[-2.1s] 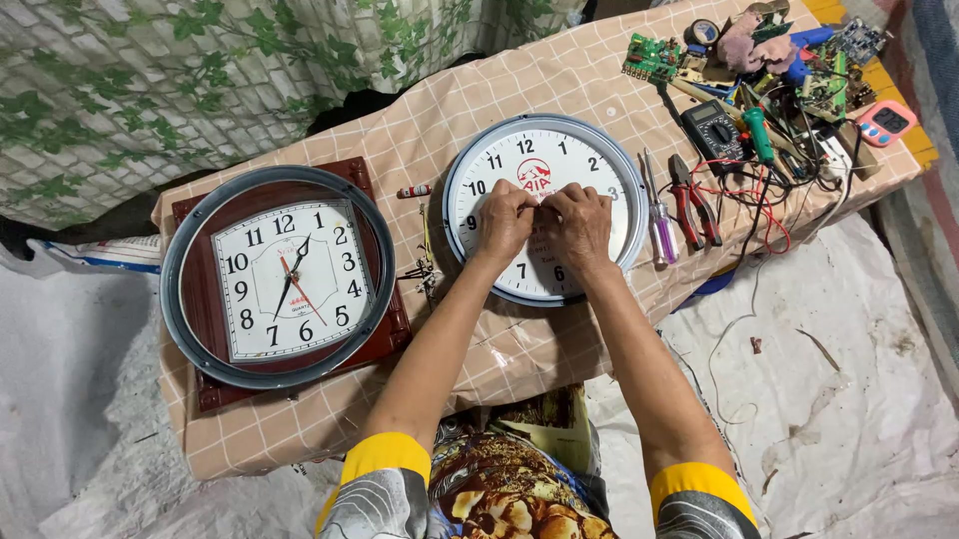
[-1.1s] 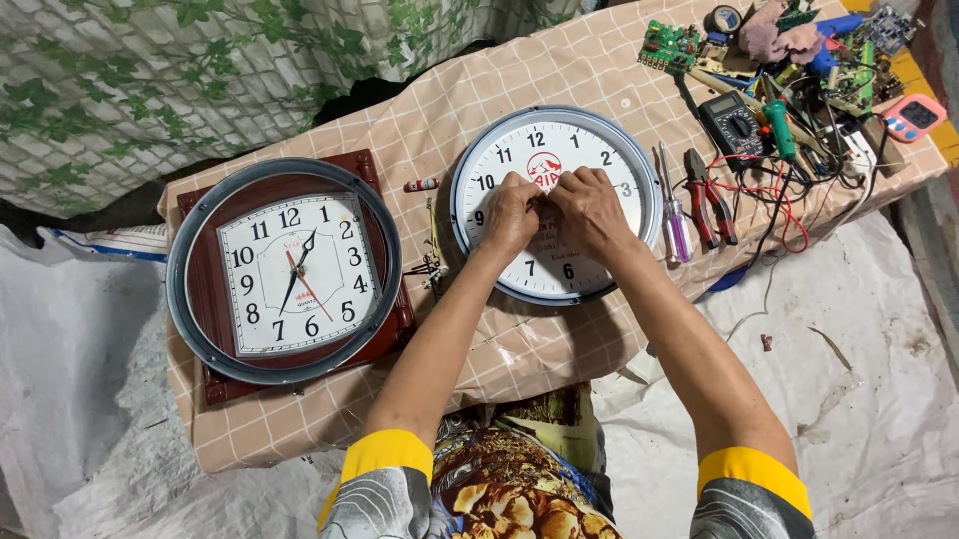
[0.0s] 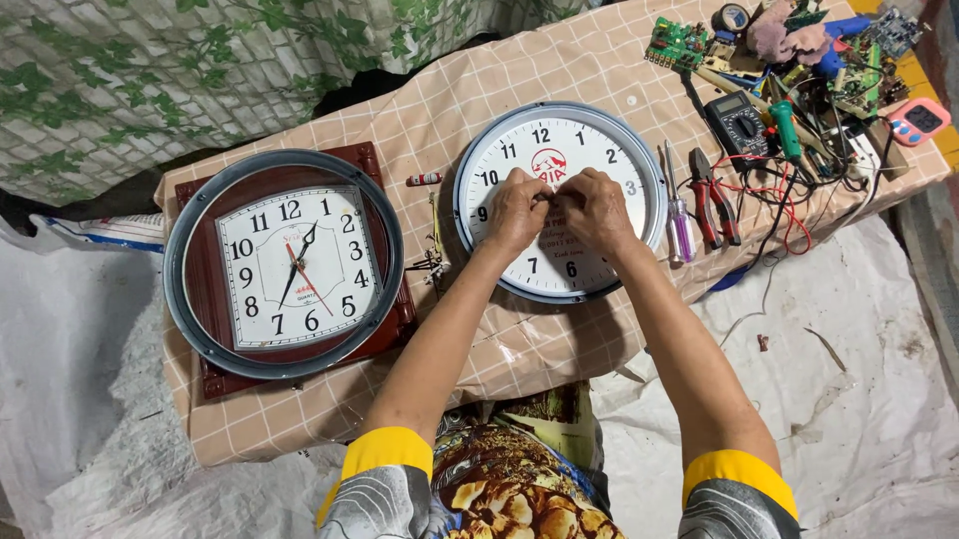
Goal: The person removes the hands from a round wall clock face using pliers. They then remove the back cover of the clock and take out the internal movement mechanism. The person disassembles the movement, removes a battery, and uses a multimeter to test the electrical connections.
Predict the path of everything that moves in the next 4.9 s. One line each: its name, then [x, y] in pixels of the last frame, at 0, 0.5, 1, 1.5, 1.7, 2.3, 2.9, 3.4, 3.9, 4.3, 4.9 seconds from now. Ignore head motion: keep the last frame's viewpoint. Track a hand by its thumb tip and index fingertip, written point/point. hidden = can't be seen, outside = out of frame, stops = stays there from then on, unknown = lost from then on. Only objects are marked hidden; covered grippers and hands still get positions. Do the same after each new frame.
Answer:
long black clock minute hand: hidden hidden [572, 209] [579, 204] [578, 193] [578, 189] [440, 203] stops
left hand: [542, 205]/[549, 195] [539, 204]/[547, 195] [538, 204]/[548, 201] [546, 208]/[549, 202] [547, 210]/[550, 201] [551, 204]/[549, 202] [437, 222]/[438, 219] [435, 222]/[429, 221] [448, 261]/[437, 244] [447, 301]/[433, 274] [450, 302]/[436, 270]
right hand: [564, 199]/[560, 196] [562, 202]/[561, 194] [576, 175]/[576, 173] [564, 259]/[566, 254] [557, 269]/[562, 264] [549, 283]/[553, 269] [544, 278]/[546, 274] [542, 276]/[548, 272] [521, 274]/[526, 273] [437, 240]/[440, 239] [433, 224]/[438, 223]

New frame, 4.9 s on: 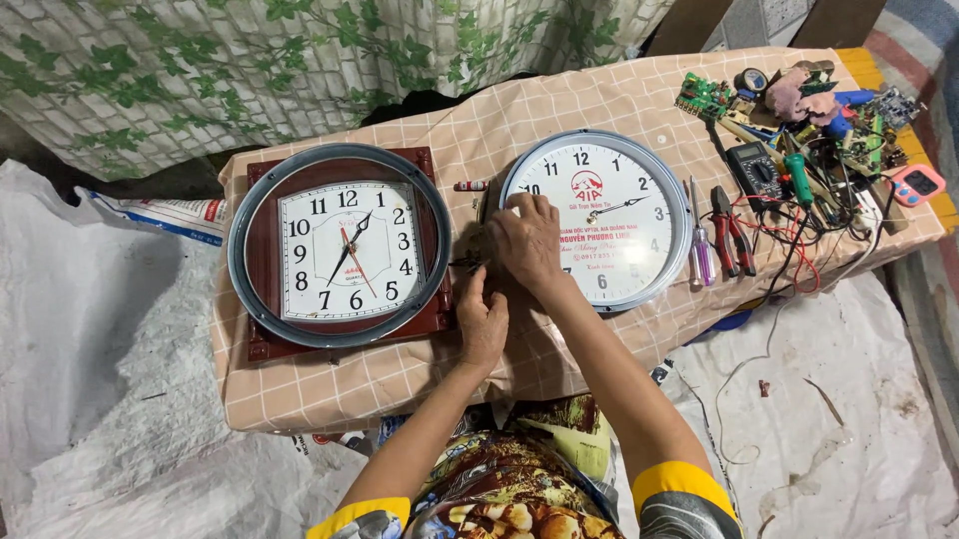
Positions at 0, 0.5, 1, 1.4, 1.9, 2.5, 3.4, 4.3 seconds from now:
short black clock hour hand: [616, 207] [616, 207] [633, 208] [619, 194] [504, 196] [514, 210] hidden hidden
left hand: [498, 298]/[487, 266] [544, 248]/[546, 225] [610, 219]/[607, 216] [590, 199]/[591, 203] [499, 208]/[500, 202] [570, 252]/[560, 228] [574, 247]/[555, 218] [567, 243]/[551, 215]
right hand: [491, 223]/[495, 223] [579, 295]/[586, 282] [576, 306]/[584, 296] [579, 305]/[588, 297] [579, 302]/[586, 294] [706, 268]/[734, 258] [720, 249]/[737, 233] [748, 248]/[762, 245]

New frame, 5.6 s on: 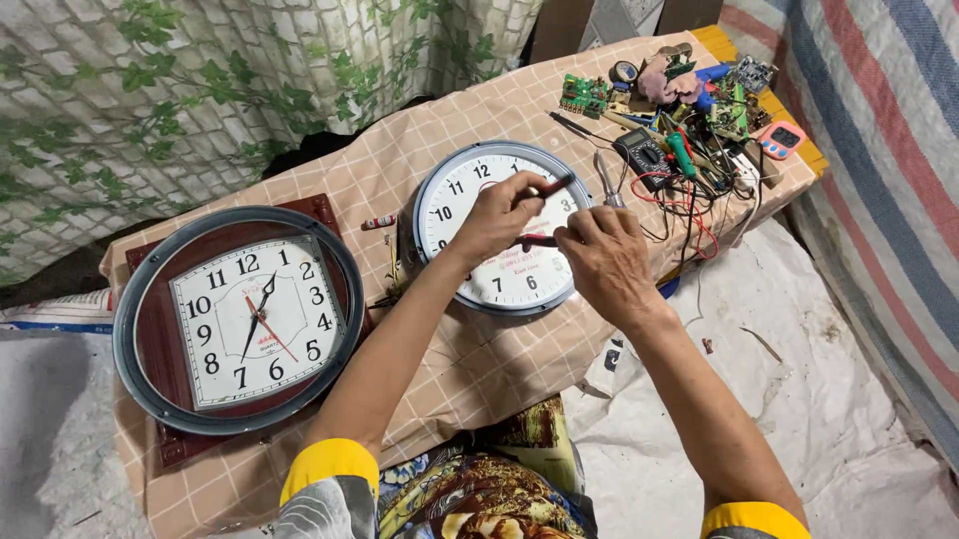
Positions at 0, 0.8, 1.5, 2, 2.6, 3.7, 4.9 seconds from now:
red and black pliers: [532, 216] [518, 207] [515, 209] [514, 205] stops
left hand: [540, 200]/[552, 185] [521, 182]/[523, 169] [519, 182]/[526, 166] [535, 220]/[520, 166] [536, 221]/[523, 168] [530, 214]/[524, 180] [515, 196]/[515, 188]
right hand: [557, 241]/[563, 242] [541, 215]/[549, 209] [530, 204]/[541, 195] [525, 204]/[537, 193] [510, 187]/[523, 140] [521, 167]/[529, 168] [511, 174]/[516, 169]

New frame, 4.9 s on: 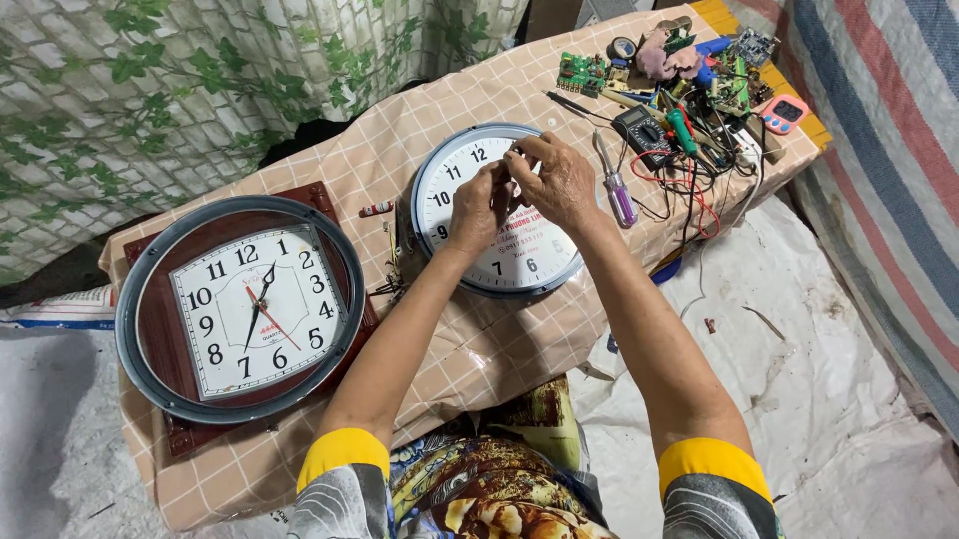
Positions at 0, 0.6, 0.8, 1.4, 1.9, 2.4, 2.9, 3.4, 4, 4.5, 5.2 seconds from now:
red and black pliers: [512, 186] [512, 188] [514, 191] [510, 193] [507, 190] [501, 190] [519, 179] [518, 174] [524, 171] stops
left hand: [512, 182]/[511, 173] [516, 180]/[521, 170] [511, 180]/[515, 167] [507, 184]/[505, 170] [503, 187]/[500, 182] [505, 194]/[503, 188] [511, 207]/[531, 145] [504, 208]/[533, 166] [522, 202]/[542, 164] [520, 211]/[541, 168] [519, 194]/[533, 192]
right hand: [507, 158]/[512, 153] [516, 162]/[525, 146] [538, 174]/[546, 144] [545, 169]/[542, 144] [486, 173]/[553, 124] [495, 170]/[543, 137] [505, 174]/[537, 143] [488, 166]/[536, 125] [502, 165]/[539, 141] [505, 161]/[530, 145] [502, 169]/[553, 121]

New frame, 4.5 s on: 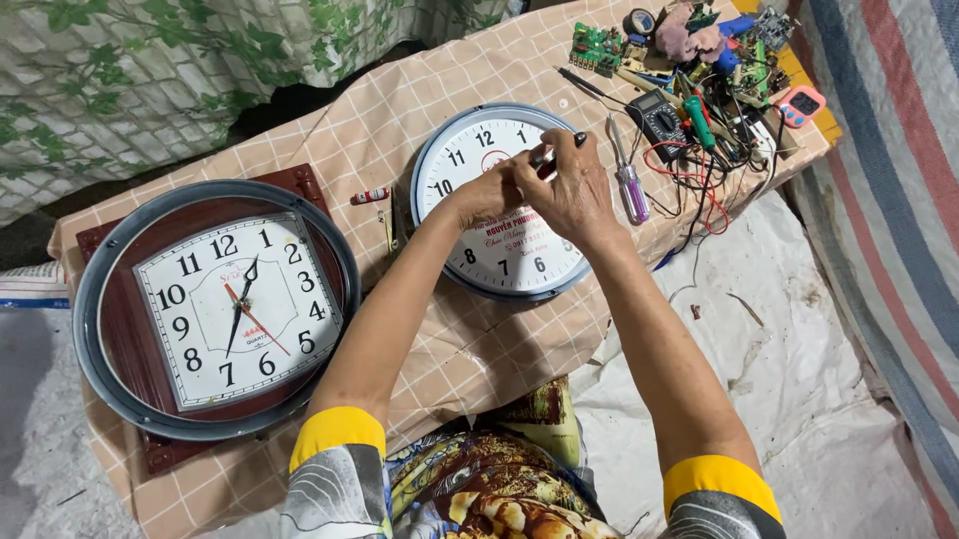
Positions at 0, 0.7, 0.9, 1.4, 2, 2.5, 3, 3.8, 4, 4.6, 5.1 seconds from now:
red and black pliers: [539, 165] [538, 167] [539, 169] [538, 169] [528, 171] [521, 172] [515, 175] [522, 176] [525, 176] [533, 177] [515, 182]
left hand: [527, 207]/[551, 161] [530, 194]/[544, 191] [534, 204]/[550, 192] [539, 192]/[557, 168] [550, 186]/[541, 154] [536, 205]/[529, 163] [544, 195]/[513, 162] [544, 193]/[528, 168] [551, 202]/[538, 167] [528, 223]/[536, 150] [540, 187]/[518, 181]
right hand: [518, 158]/[544, 140] [514, 166]/[573, 114] [516, 168]/[563, 126] [507, 164]/[555, 127] [522, 193]/[518, 137] [525, 187]/[514, 138] [504, 163]/[531, 110] [504, 173]/[506, 163] [506, 188]/[510, 172] [500, 202]/[525, 128] [522, 167]/[524, 141]

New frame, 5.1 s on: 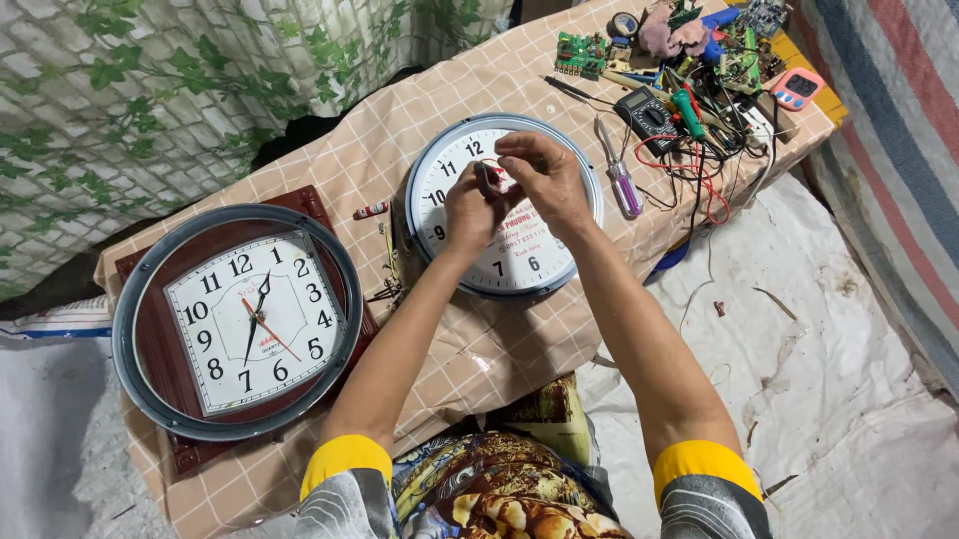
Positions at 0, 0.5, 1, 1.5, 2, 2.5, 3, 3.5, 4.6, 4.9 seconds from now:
red and black pliers: [498, 180] [519, 190] [507, 204] [458, 270] [445, 287] [453, 297] stops
left hand: [524, 184]/[503, 179] [511, 187]/[517, 165] [494, 213]/[481, 171] [445, 270]/[444, 252] [429, 292]/[431, 278] [438, 306]/[439, 287] [442, 308]/[443, 287] stops
right hand: [499, 164]/[499, 139] [519, 165]/[530, 158] [524, 187]/[524, 190] [462, 283]/[457, 246] [511, 217]/[508, 201] [495, 205]/[492, 202] [504, 205]/[499, 204] [505, 205]/[502, 203] [500, 208]/[498, 204] [503, 202]/[500, 196]

